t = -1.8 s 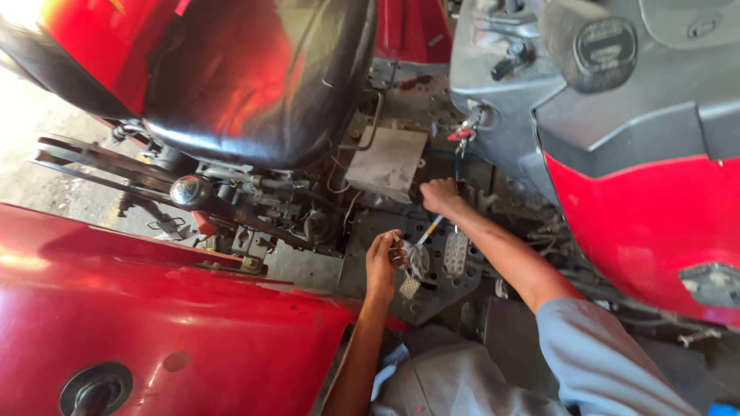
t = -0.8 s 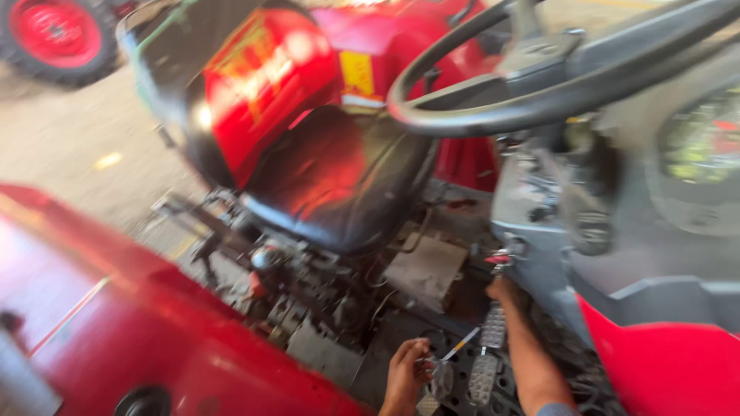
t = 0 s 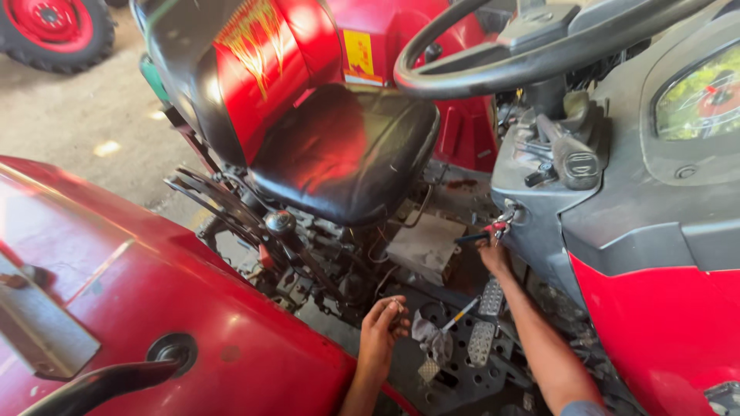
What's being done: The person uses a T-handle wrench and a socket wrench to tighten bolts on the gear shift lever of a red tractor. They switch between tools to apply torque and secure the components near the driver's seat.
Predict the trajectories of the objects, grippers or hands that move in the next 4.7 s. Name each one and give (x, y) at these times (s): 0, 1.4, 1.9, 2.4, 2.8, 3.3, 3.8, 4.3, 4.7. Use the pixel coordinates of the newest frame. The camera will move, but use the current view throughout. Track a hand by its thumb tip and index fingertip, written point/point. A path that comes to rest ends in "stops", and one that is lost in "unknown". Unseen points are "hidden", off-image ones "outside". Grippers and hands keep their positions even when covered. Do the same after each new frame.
blue T-handle socket wrench: hidden (398, 336) (399, 332) (402, 337) (393, 337) (397, 337) (401, 336) (400, 331) (415, 321)
metal ring clamp with bolt: (399, 310) (407, 330) (411, 341) (412, 349) (405, 350) (408, 349) (413, 342) (411, 319) (426, 321)
left hand: (393, 301)/(403, 299) (398, 312)/(411, 322) (401, 323)/(416, 335) (406, 329)/(419, 341) (398, 331)/(412, 343) (401, 332)/(415, 343) (405, 325)/(422, 333) (395, 308)/(414, 308) (406, 313)/(425, 306)
right hand: (481, 239)/(482, 227) (499, 359)/(484, 338) unknown

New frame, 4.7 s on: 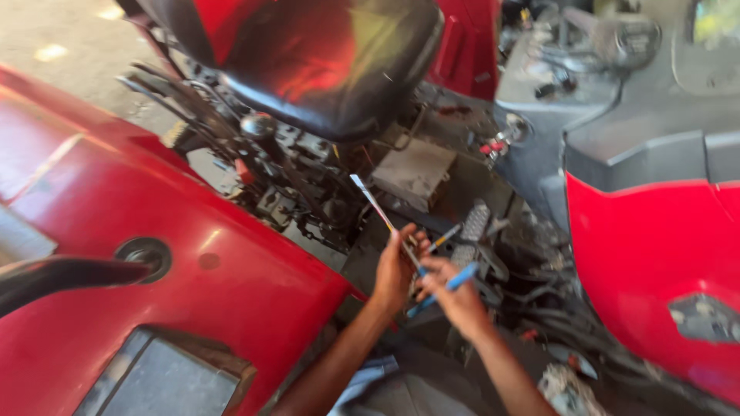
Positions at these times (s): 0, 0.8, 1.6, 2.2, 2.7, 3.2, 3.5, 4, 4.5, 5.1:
blue T-handle socket wrench: (401, 240) (463, 226) (437, 194) (443, 197) (451, 215) (452, 215) (457, 217) (443, 213) (439, 225) (461, 216)
metal ring clamp with bolt: (412, 242) (369, 203) (347, 190) (346, 190) (356, 192) (354, 191) (360, 193) (347, 189) (343, 192) (363, 196)
left hand: (393, 233)/(412, 228) (355, 187)/(368, 200) (323, 179)/(341, 178) (322, 177)/(341, 182) (337, 177)/(350, 179) (340, 177)/(351, 173) (345, 177)/(358, 174) (334, 178)/(348, 179) (326, 180)/(340, 177) (348, 185)/(364, 184)
right hand: (426, 279)/(422, 264) (524, 243)/(520, 235) (490, 193)/(491, 194) (506, 188)/(501, 189) (514, 225)/(507, 220) (529, 215)/(522, 216) (537, 211)/(526, 210) (525, 209)/(513, 209) (512, 229)/(506, 225) (541, 211)/(533, 207)

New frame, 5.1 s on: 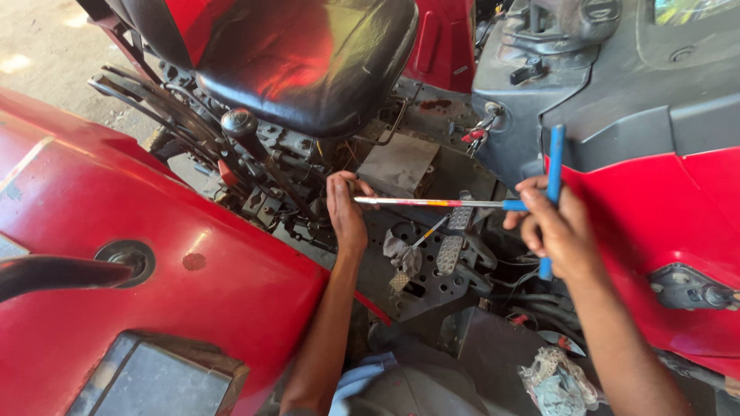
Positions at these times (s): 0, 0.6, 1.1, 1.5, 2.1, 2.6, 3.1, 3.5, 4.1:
blue T-handle socket wrench: (451, 203) (462, 218) (434, 210) (391, 188) (389, 198) (401, 192) (393, 189) (408, 180) (397, 183)
metal ring clamp with bolt: (353, 191) (378, 259) (380, 255) (373, 254) (365, 256) (392, 252) (371, 250) (379, 239) (364, 241)
left hand: (337, 180)/(353, 179) (367, 241)/(384, 252) (366, 245)/(382, 257) (359, 247)/(375, 256) (345, 250)/(362, 254) (376, 244)/(394, 256) (351, 242)/(370, 252) (362, 235)/(378, 247) (347, 234)/(367, 243)
right hand: (529, 193)/(521, 190) (520, 160)/(535, 155) (434, 142)/(474, 154) (431, 124)/(403, 120) (400, 119)/(394, 131) (365, 101)/(358, 97) (402, 99)/(389, 102) (391, 85)/(389, 73) (387, 101)/(385, 108)

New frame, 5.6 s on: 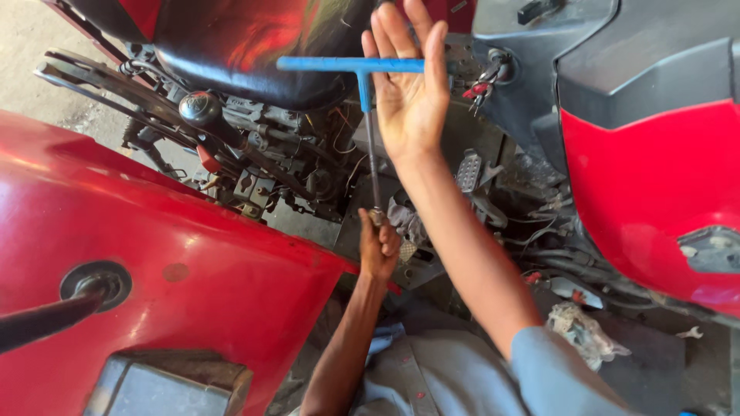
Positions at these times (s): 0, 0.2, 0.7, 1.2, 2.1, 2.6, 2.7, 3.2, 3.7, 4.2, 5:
blue T-handle socket wrench: (371, 141) (397, 158) (374, 178) (388, 182) (349, 118) (385, 148) (375, 164) (377, 186) (374, 162) (395, 183) (396, 194)
metal ring clamp with bolt: (377, 217) (386, 215) (372, 223) (400, 224) (390, 215) (380, 209) (376, 213) (377, 221) (392, 223) (393, 229) (386, 232)
left hand: (362, 211)/(382, 221) (368, 208)/(389, 218) (356, 210)/(371, 221) (390, 211)/(404, 222) (381, 200)/(392, 221) (365, 200)/(378, 200) (364, 200)/(380, 204) (369, 207)/(382, 208) (382, 211)/(396, 220) (381, 217)/(393, 234) (372, 217)/(385, 225)
right hand: (434, 26)/outside outside (378, 84)/(369, 93) (310, 106)/(314, 98) (335, 75)/(327, 63) (317, 71)/(312, 58) (331, 72)/(319, 50) (307, 135)/(301, 143) (389, 83)/(371, 81) (335, 134)/(332, 123) (355, 138)/(345, 126)

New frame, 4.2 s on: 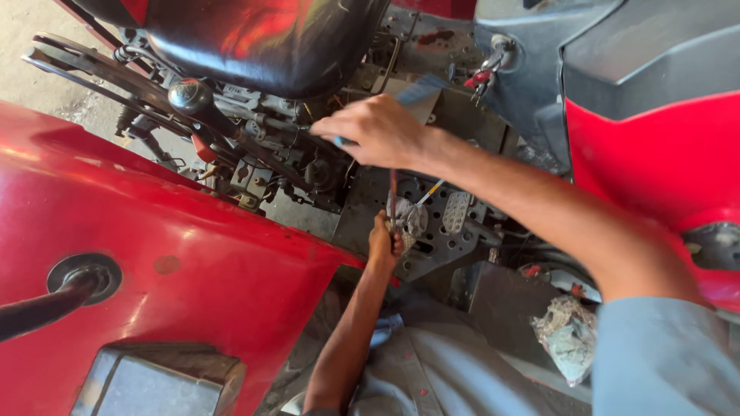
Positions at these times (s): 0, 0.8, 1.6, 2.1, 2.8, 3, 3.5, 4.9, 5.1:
blue T-handle socket wrench: (393, 179) (394, 191) (409, 166) (409, 149) (414, 145) (420, 152) (450, 160) (444, 138) (444, 138)
metal ring clamp with bolt: (391, 225) (384, 228) (389, 229) (385, 218) (384, 223) (384, 215) (376, 194) (360, 201) (347, 189)
left hand: (379, 213)/(391, 231) (370, 214)/(383, 221) (370, 214)/(384, 228) (369, 201)/(379, 214) (374, 204)/(384, 217) (369, 210)/(377, 208) (364, 198)/(365, 183) (355, 202)/(357, 202) (338, 192)/(341, 193)
right hand: (332, 129)/(330, 118) (352, 133)/(342, 121) (484, 92)/(472, 85) (456, 89)/(443, 73) (419, 101)/(418, 108) (420, 112)/(419, 118) (455, 125)/(463, 113) (361, 194)/(365, 198) (346, 181)/(352, 185)

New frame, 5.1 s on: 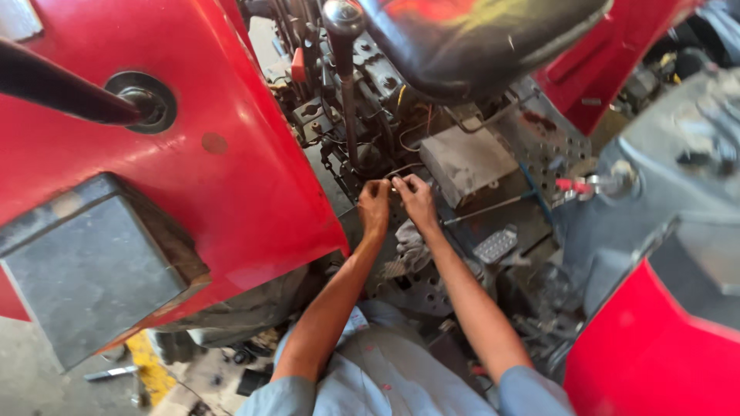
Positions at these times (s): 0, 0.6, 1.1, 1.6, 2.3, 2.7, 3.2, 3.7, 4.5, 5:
metal ring clamp with bolt: (391, 185) (361, 153) (352, 155) (357, 150) (364, 164) (361, 167) (362, 168) (367, 159) (368, 171) (369, 159)
left hand: (382, 182)/(383, 184) (347, 159)/(351, 153) (348, 158)/(348, 154) (352, 151)/(353, 144) (351, 157)/(357, 155) (353, 157)/(355, 152) (347, 159)/(355, 153) (360, 160)/(359, 157) (373, 169)/(357, 158) (377, 163)/(361, 152)
right hand: (397, 178)/(398, 185) (355, 138)/(359, 139) (353, 152)/(351, 143) (357, 148)/(353, 141) (360, 148)/(354, 133) (361, 153)/(358, 139) (365, 162)/(363, 140) (376, 156)/(372, 144) (375, 167)/(372, 169) (377, 159)/(376, 147)

